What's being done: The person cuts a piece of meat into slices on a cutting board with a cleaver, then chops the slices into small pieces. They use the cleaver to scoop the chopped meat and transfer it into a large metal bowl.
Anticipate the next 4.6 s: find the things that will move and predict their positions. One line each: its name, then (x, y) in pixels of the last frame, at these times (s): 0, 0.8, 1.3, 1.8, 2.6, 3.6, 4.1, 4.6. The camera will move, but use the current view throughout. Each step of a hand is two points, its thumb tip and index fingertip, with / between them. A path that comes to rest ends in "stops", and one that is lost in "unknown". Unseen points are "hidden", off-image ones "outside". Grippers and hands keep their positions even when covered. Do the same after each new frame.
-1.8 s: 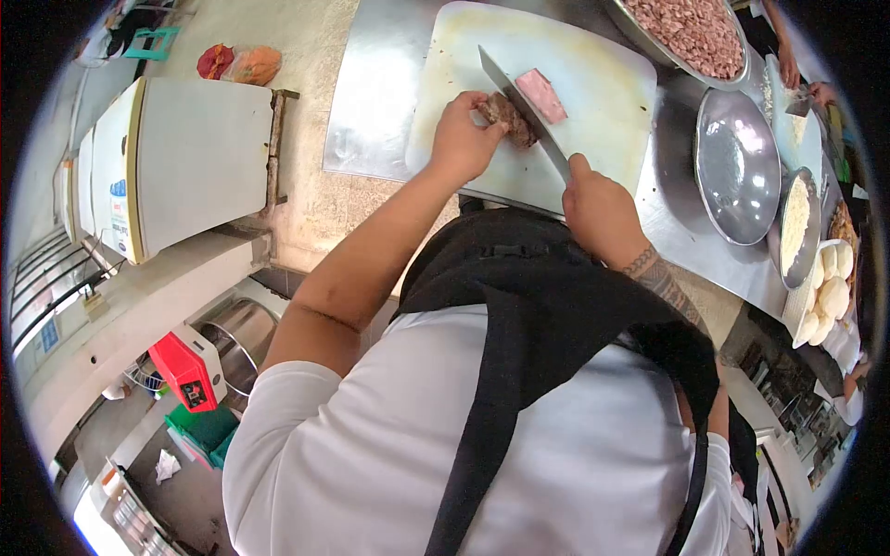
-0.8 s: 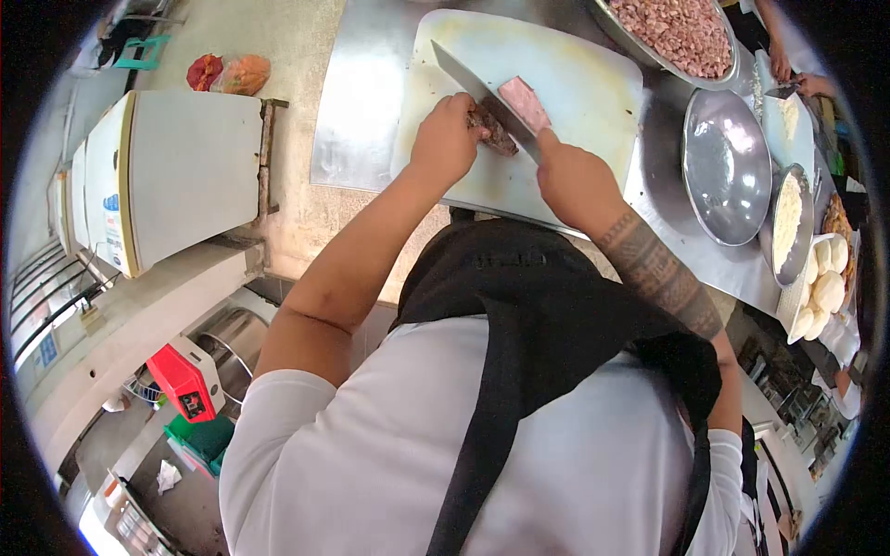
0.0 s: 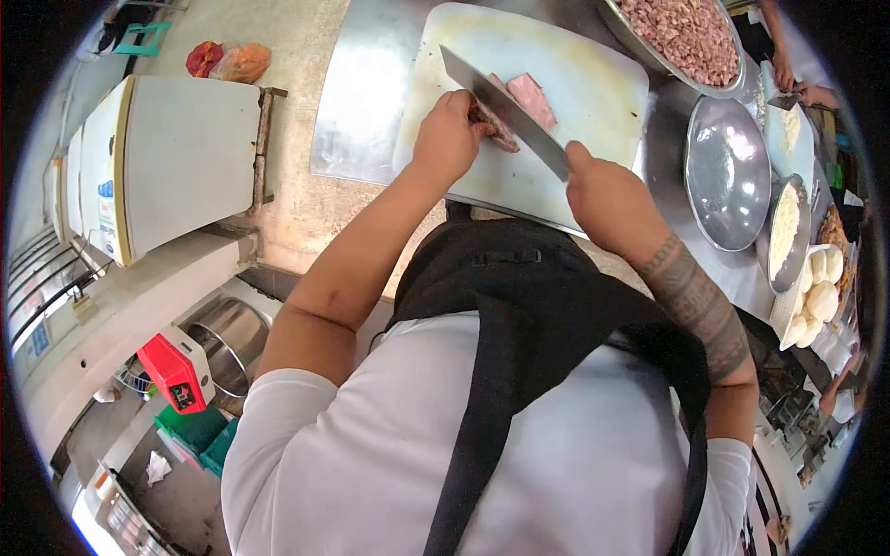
steel cleaver: (508, 113) (513, 127) (470, 82) (593, 123) (562, 103) (529, 75) (524, 71) (568, 68)
left hand: (487, 127)/(471, 109) (480, 126)/(462, 110) (483, 122)/(463, 104) (500, 95)/(502, 81) (519, 96)/(517, 81) (511, 92)/(515, 77) (502, 86)/(505, 77) (513, 76)/(514, 64)
right hand: (578, 182)/(577, 165) (577, 195)/(579, 178) (518, 140)/(524, 125) (608, 198)/(618, 192) (606, 167)/(608, 155) (576, 142)/(583, 122) (574, 130)/(578, 116) (601, 150)/(609, 138)

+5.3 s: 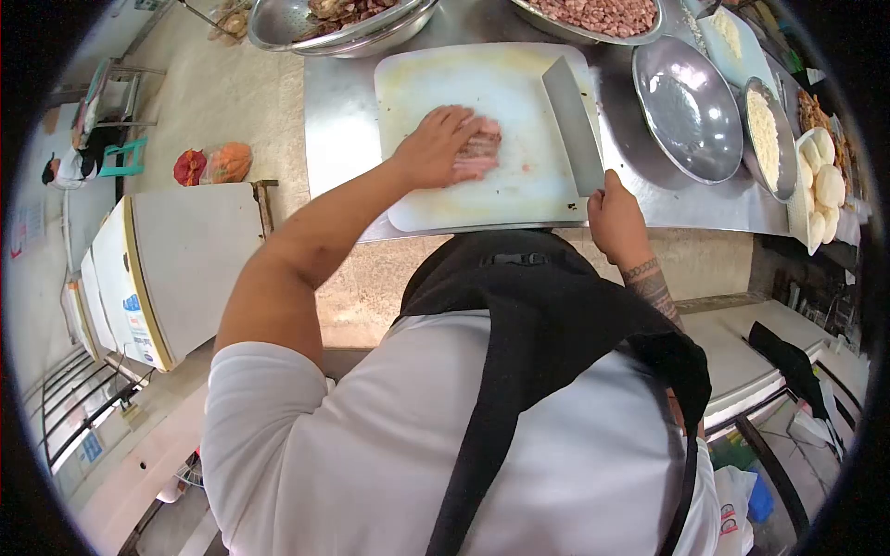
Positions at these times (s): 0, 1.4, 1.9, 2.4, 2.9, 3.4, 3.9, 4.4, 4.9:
steel cleaver: (574, 128) (544, 109) (521, 110) (511, 112) (481, 88) (478, 94) (472, 83) (486, 101) (482, 107)
pink cooked meat: (471, 147) (474, 126) (482, 124) (485, 123) (485, 123) (484, 122) (486, 125) (484, 130) (487, 119)
left hand: (478, 176)/(482, 119) (456, 184)/(451, 183) (468, 112)/(465, 107) (504, 129)/(479, 100) (484, 119)/(474, 102) (479, 118)/(468, 100) (483, 122)/(468, 104) (494, 139)/(464, 106) (480, 126)/(459, 107)
right hand: (595, 193)/(604, 186) (585, 167)/(590, 156) (563, 172)/(568, 157) (565, 175)/(567, 161) (530, 139)/(532, 129) (528, 144)/(533, 136) (516, 129)/(522, 116) (533, 153)/(537, 142) (535, 164)/(538, 147)

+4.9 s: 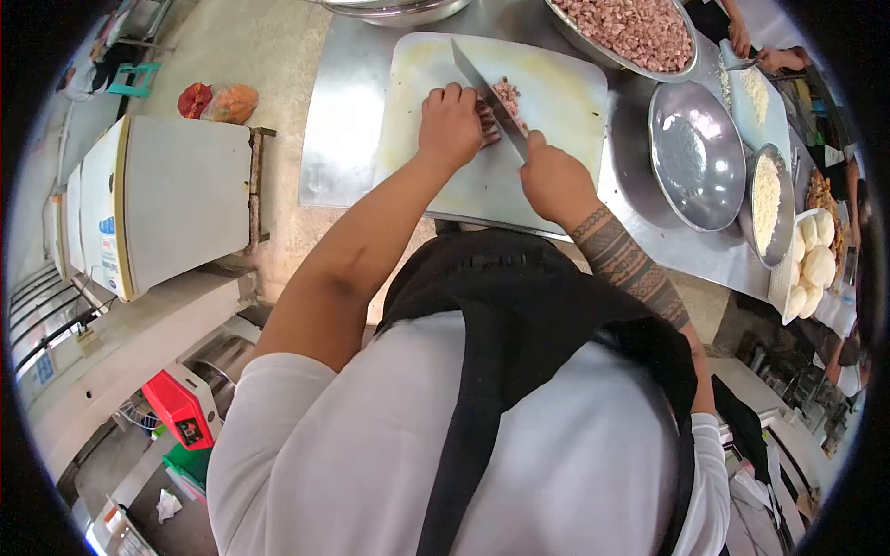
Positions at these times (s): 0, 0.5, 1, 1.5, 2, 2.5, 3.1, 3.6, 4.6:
steel cleaver: (492, 101) (487, 89) (467, 82) (473, 84) (465, 82) (465, 93) (466, 101) (452, 90) (446, 91)
left hand: (485, 120)/(469, 97) (480, 119)/(473, 100) (475, 116)/(468, 95) (463, 111)/(464, 95) (458, 115)/(462, 98) (460, 115)/(458, 97) (449, 115)/(457, 98) (446, 114)/(452, 99) (442, 114)/(447, 102)
right hand: (530, 169)/(537, 153) (530, 148)/(533, 136) (510, 142)/(514, 130) (510, 145)/(514, 134) (505, 138)/(511, 127) (501, 157)/(507, 146) (502, 161)/(509, 149) (485, 154)/(492, 143) (479, 154)/(485, 145)

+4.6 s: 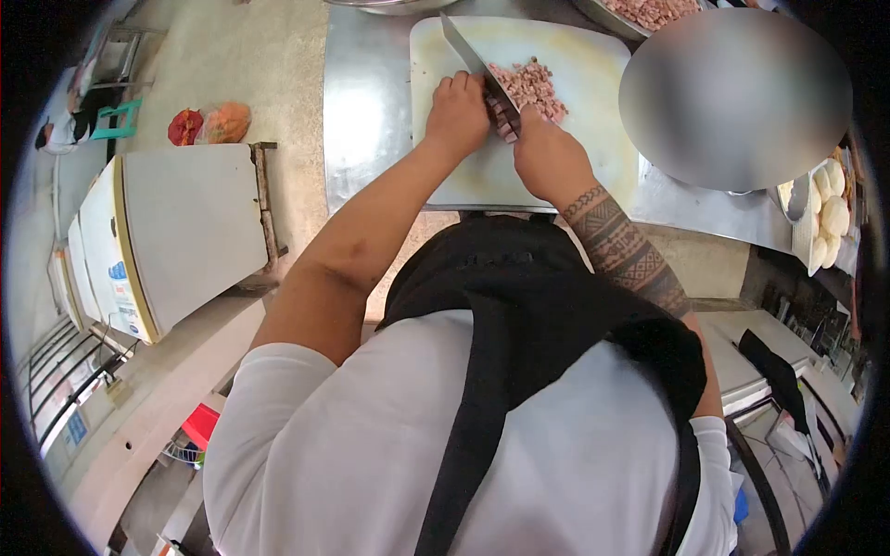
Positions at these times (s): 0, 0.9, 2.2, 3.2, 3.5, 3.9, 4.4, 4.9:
steel cleaver: (483, 76) (486, 85) (506, 69) (629, 131) (606, 112) (531, 94) (551, 66) (682, 45)
pink cooked meat: (524, 95) (523, 98) (508, 99) (508, 99) (534, 92) (531, 89) (577, 62) outside
left hand: (476, 100)/(479, 87) (475, 104)/(474, 89) (462, 100)/(461, 89) (472, 75)/(450, 47) (543, 118)/(517, 61) (563, 138)/(526, 76) (588, 106)/(560, 50) outside
right hand: (528, 140)/(530, 130) (524, 154)/(531, 142) (544, 131)/(553, 118) (636, 191)/(635, 187) (614, 170)/(615, 166) (542, 162)/(546, 159) (567, 152)/(572, 150) (690, 89)/(686, 87)

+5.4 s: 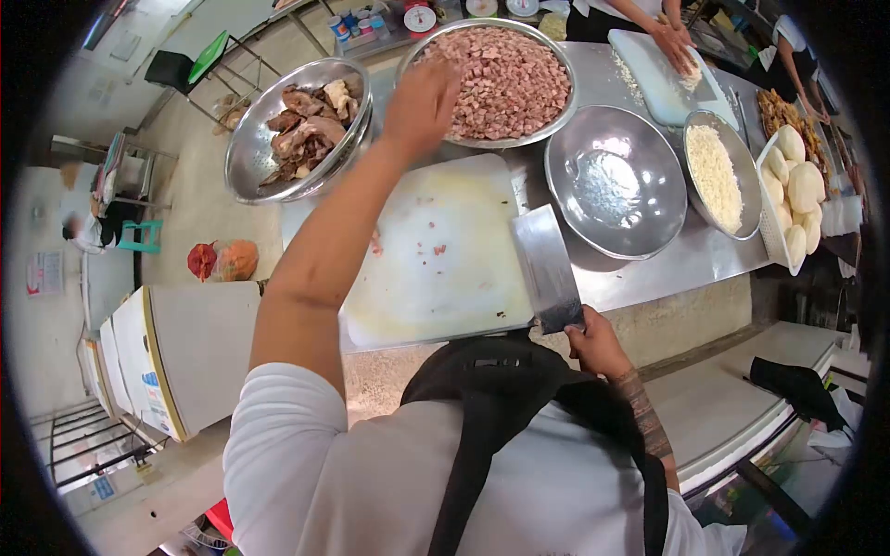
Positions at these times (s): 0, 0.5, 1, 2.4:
steel cleaver: (548, 270) (453, 239) (399, 257) (563, 259)
left hand: (454, 86)/(455, 73) (417, 249)/(405, 218) (400, 240)/(371, 214) (510, 191)/(520, 150)
right hand: (568, 327)/(568, 315) (479, 290)/(488, 286) (419, 310)/(430, 304) (580, 329)/(580, 312)

